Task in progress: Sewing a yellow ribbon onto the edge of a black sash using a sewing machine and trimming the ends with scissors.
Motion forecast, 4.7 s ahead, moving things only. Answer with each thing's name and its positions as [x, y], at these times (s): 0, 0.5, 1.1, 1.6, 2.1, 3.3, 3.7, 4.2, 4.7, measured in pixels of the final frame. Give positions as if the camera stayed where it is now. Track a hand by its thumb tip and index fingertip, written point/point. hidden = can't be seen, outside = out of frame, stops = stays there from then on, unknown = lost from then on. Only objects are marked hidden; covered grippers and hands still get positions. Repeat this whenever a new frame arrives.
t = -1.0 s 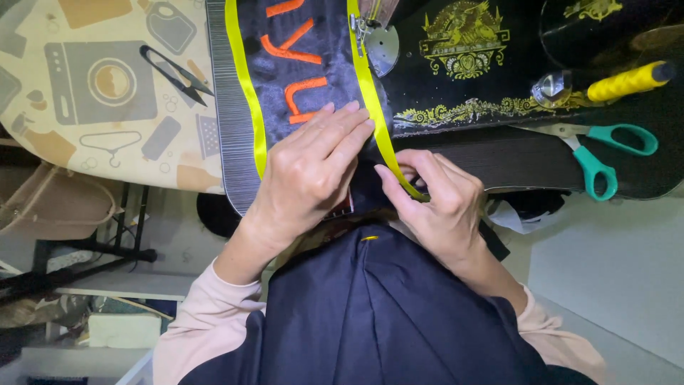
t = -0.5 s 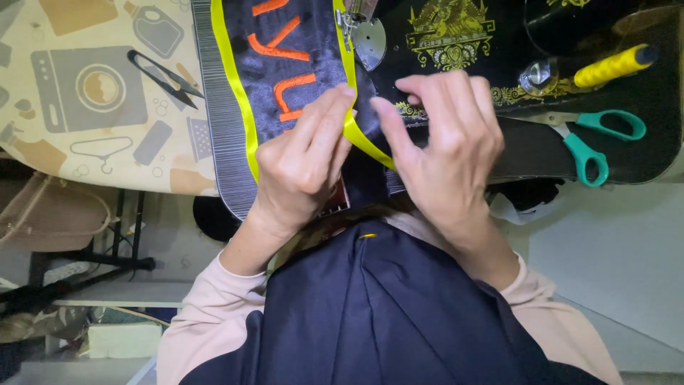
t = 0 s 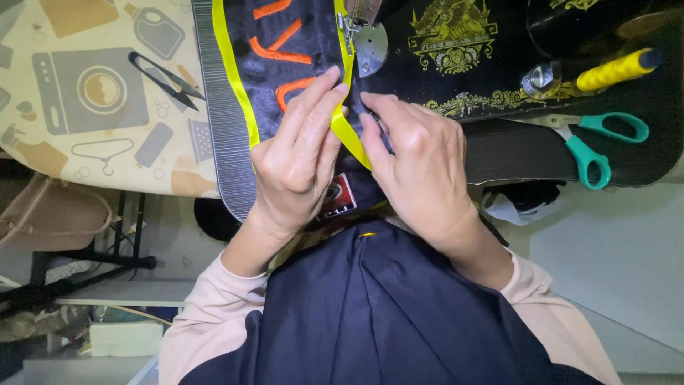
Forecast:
black sash with orange lettering: [299, 90] [301, 92] [299, 93] [301, 91] [300, 89] [283, 52] [277, 41] [280, 38] [284, 36]
yellow ribbon: [342, 126] [375, 134] [364, 119] [367, 117] [365, 113] [360, 112] [364, 115] [375, 120] [372, 147]
left hand: [328, 118]/[342, 87] [361, 119]/[371, 110] [363, 151]/[371, 143] [367, 153]/[375, 145] [368, 158]/[375, 145] [353, 129]/[359, 108] [351, 116]/[356, 91] [352, 116]/[358, 80] [365, 124]/[365, 98]
right hand: [366, 115]/[364, 100] [382, 165]/[384, 177] [382, 178]/[374, 149] [381, 178]/[377, 162] [401, 128]/[379, 118] [372, 88]/[359, 80] [370, 73]/[361, 64] [387, 130]/[392, 129] [392, 240]/[402, 210]

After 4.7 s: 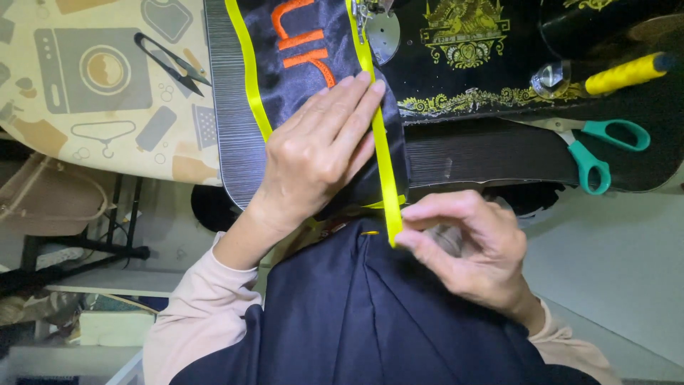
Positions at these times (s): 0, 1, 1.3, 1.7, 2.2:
yellow ribbon: [382, 139] [371, 135] [373, 139] [387, 142] [397, 150]
left hand: [375, 116]/[378, 89] [361, 114]/[374, 88] [359, 114]/[375, 97] [370, 127]/[392, 117] [393, 149]/[407, 135]
right hand: [397, 234]/[410, 203] [393, 136]/[385, 122] [393, 139]/[388, 120] [397, 168]/[391, 162] [401, 179]/[398, 187]

